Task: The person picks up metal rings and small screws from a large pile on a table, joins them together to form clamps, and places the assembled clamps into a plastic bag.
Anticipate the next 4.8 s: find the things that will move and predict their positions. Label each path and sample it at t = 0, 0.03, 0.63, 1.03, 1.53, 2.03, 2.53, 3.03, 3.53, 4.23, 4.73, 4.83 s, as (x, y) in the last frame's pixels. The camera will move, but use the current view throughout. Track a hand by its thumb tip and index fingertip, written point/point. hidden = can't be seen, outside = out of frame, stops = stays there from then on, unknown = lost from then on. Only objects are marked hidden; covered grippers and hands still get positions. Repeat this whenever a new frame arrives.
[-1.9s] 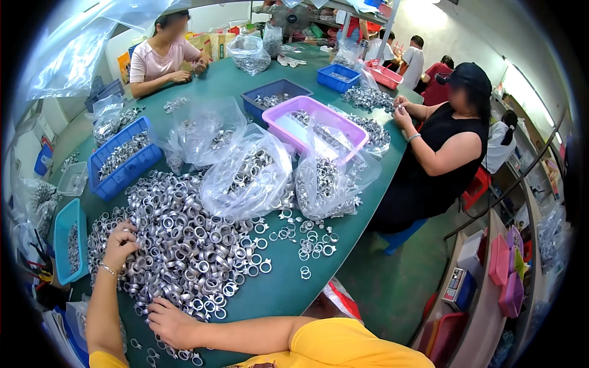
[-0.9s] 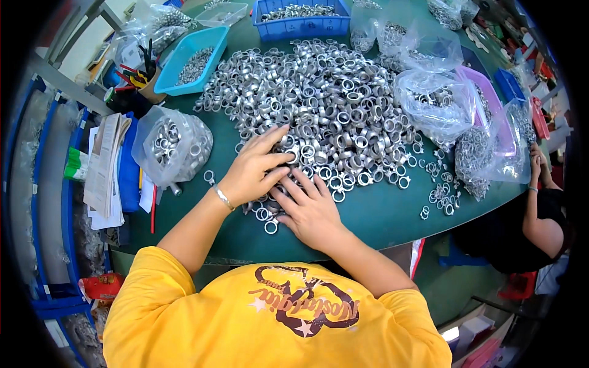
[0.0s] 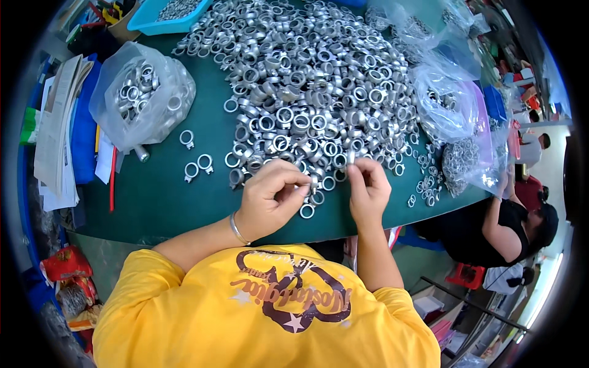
silver metal clamp ring: (351, 158) (346, 162) (319, 187) (322, 187) (321, 189) (320, 190) (319, 190) (308, 193) (287, 183) (285, 190) stops
left hand: (300, 185)/(303, 179) (301, 186)/(305, 180) (312, 201)/(312, 193) (310, 199)/(312, 192) (310, 196)/(311, 187) (303, 190)/(307, 182) (305, 191)/(307, 185) (299, 180)/(317, 185) (302, 185)/(304, 184) (309, 196)/(307, 189) stops
right hand: (349, 164)/(353, 162) (343, 171)/(348, 167) (325, 195)/(327, 172) (318, 199)/(320, 177) (317, 198)/(323, 177) (323, 197)/(331, 185) (317, 201)/(334, 191) (314, 210)/(327, 207) (336, 158)/(336, 154) (316, 194)/(320, 188) (327, 195)/(327, 173) (329, 196)/(330, 173)

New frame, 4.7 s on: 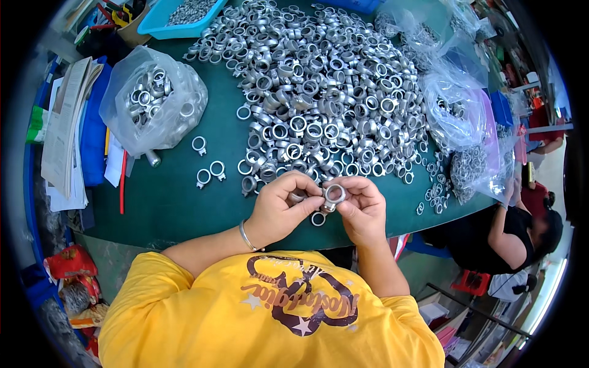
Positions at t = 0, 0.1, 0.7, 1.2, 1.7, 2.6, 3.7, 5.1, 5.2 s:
silver metal clamp ring: (334, 194) (336, 195) (336, 196) (303, 212) (299, 199) (300, 209) (298, 206) hidden hidden
silver metal clamp ring: hidden hidden hidden hidden (336, 192) (328, 195) (328, 203) (140, 87) (152, 92)
left hand: (319, 201)/(317, 194) (319, 201)/(319, 196) (322, 207)/(322, 200) (313, 189)/(323, 200) (322, 204)/(323, 200) (321, 206)/(325, 200) (321, 207)/(322, 197) (154, 81)/(151, 81) (155, 90)/(152, 81)
right hand: (340, 203)/(340, 182) (341, 204)/(343, 182) (345, 200)/(341, 186) (348, 183)/(352, 177) (334, 203)/(334, 196) (332, 205)/(334, 193) (330, 208)/(334, 195) (327, 169)/(336, 166) (328, 169)/(335, 166)

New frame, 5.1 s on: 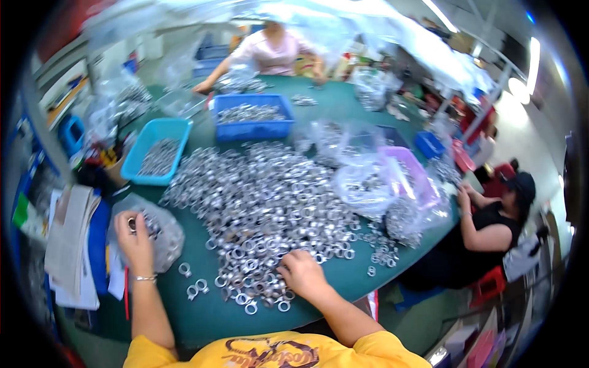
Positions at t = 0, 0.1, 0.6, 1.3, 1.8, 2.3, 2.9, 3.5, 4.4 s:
silver metal clamp ring: hidden hidden (276, 280) (278, 296) (275, 300) (252, 299) (262, 295) (260, 296) (255, 297)
silver metal clamp ring: hidden hidden hidden hidden hidden (284, 278) (280, 290) (279, 302) (281, 293)
left hand: (142, 220)/(139, 219) (141, 226)/(137, 218) (256, 284)/(256, 280) (274, 304)/(272, 299) (263, 294)/(274, 295) (263, 298)/(266, 300) (275, 300)/(275, 296) (273, 298)/(276, 292) (275, 299)/(274, 291)
right hand: (280, 269)/(285, 265) (280, 268)/(285, 265) (280, 287)/(280, 282) (284, 293)/(275, 287) (278, 310)/(278, 301) (291, 279)/(292, 275) (283, 297)/(283, 294) (284, 297)/(291, 293) (285, 291)/(286, 282)

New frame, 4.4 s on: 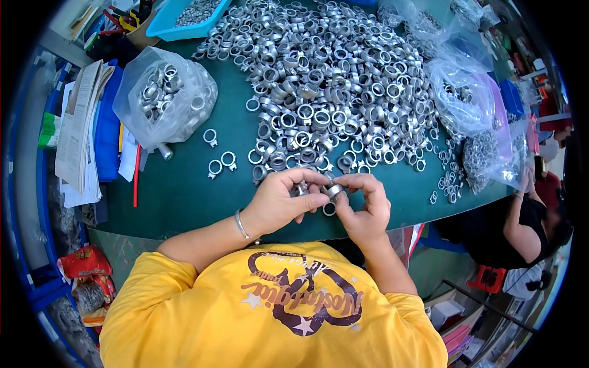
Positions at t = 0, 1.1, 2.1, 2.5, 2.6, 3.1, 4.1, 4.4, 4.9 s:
silver metal clamp ring: (299, 190) (301, 198) (300, 203) (295, 196) (296, 196) (298, 199) hidden hidden hidden
silver metal clamp ring: (334, 192) (330, 194) (328, 196) (329, 192) (330, 191) (330, 196) (282, 187) (292, 190) (293, 196)
silver metal clamp ring: hidden hidden hidden hidden hidden hidden (344, 166) (326, 185) (323, 189)
left hand: (324, 199)/(326, 187) (323, 207)/(321, 197) (322, 207)/(320, 199) (317, 194)/(321, 186) (318, 195)/(321, 186) (319, 195)/(326, 188) (302, 183)/(303, 176) (313, 191)/(314, 183) (317, 202)/(317, 194)
right hand: (339, 191)/(346, 179) (328, 202)/(333, 184) (327, 204)/(330, 186) (333, 201)/(338, 186) (333, 202)/(338, 187) (333, 202)/(339, 192) (347, 166)/(351, 160) (330, 193)/(336, 183) (322, 201)/(326, 193)

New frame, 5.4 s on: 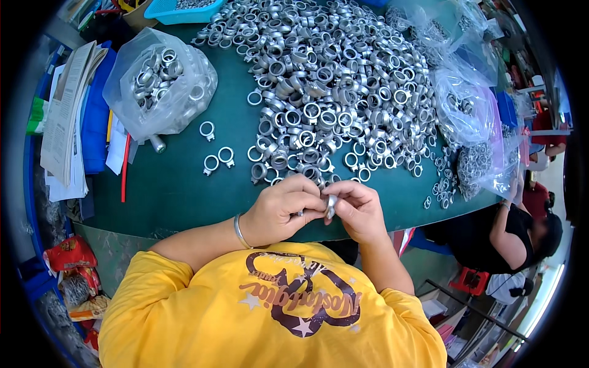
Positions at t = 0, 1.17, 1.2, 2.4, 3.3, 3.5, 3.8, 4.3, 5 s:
silver metal clamp ring: (299, 213) (294, 191) (294, 191) hidden (286, 195) (286, 194) hidden hidden hidden
silver metal clamp ring: (330, 205) (333, 202) (333, 202) (295, 193) (300, 195) (300, 193) (286, 190) (150, 62) hidden
silver metal clamp ring: hidden hidden hidden hidden (324, 188) (335, 181) hidden hidden hidden
left hand: (319, 212)/(322, 205) (314, 194)/(319, 192) (315, 194)/(319, 192) (315, 194)/(322, 200) (315, 199)/(316, 194) (313, 198)/(313, 193) (301, 176)/(304, 172) (156, 53)/(151, 47) (323, 197)/(325, 187)
right hand: (338, 202)/(327, 191) (329, 212)/(356, 192) (329, 212)/(356, 192) (353, 171)/(355, 166) (324, 204)/(329, 196) (340, 190)/(344, 185) (339, 166)/(344, 165) (340, 161)/(344, 161) (336, 187)/(337, 171)

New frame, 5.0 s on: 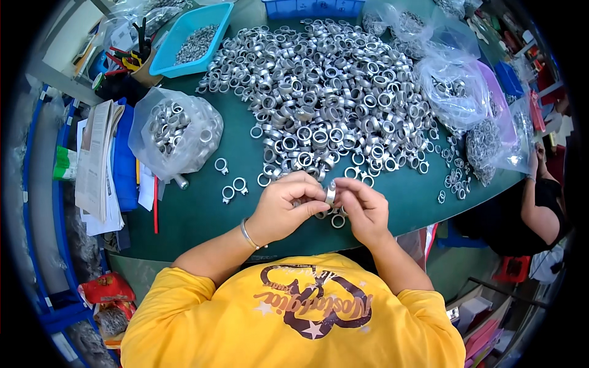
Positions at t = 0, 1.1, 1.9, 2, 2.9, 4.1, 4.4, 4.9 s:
silver metal clamp ring: (330, 194) (334, 197) (301, 238) (301, 238) (301, 238) (301, 238) hidden hidden
silver metal clamp ring: hidden hidden (323, 207) (326, 206) (330, 214) (304, 215) (308, 219) (309, 226)
left hand: (325, 208)/(325, 199) (317, 201)/(320, 195) (307, 209)/(308, 205) (311, 213)/(312, 209) (323, 225)/(322, 219) (324, 224)/(325, 220) (327, 229)/(328, 223) (329, 234)/(329, 227)
right hand: (338, 198)/(336, 183) (336, 210)/(343, 203) (324, 220)/(330, 213) (326, 221)/(331, 214) (340, 208)/(333, 200) (339, 230)/(340, 223) (336, 228)/(338, 222) (344, 216)/(335, 209)

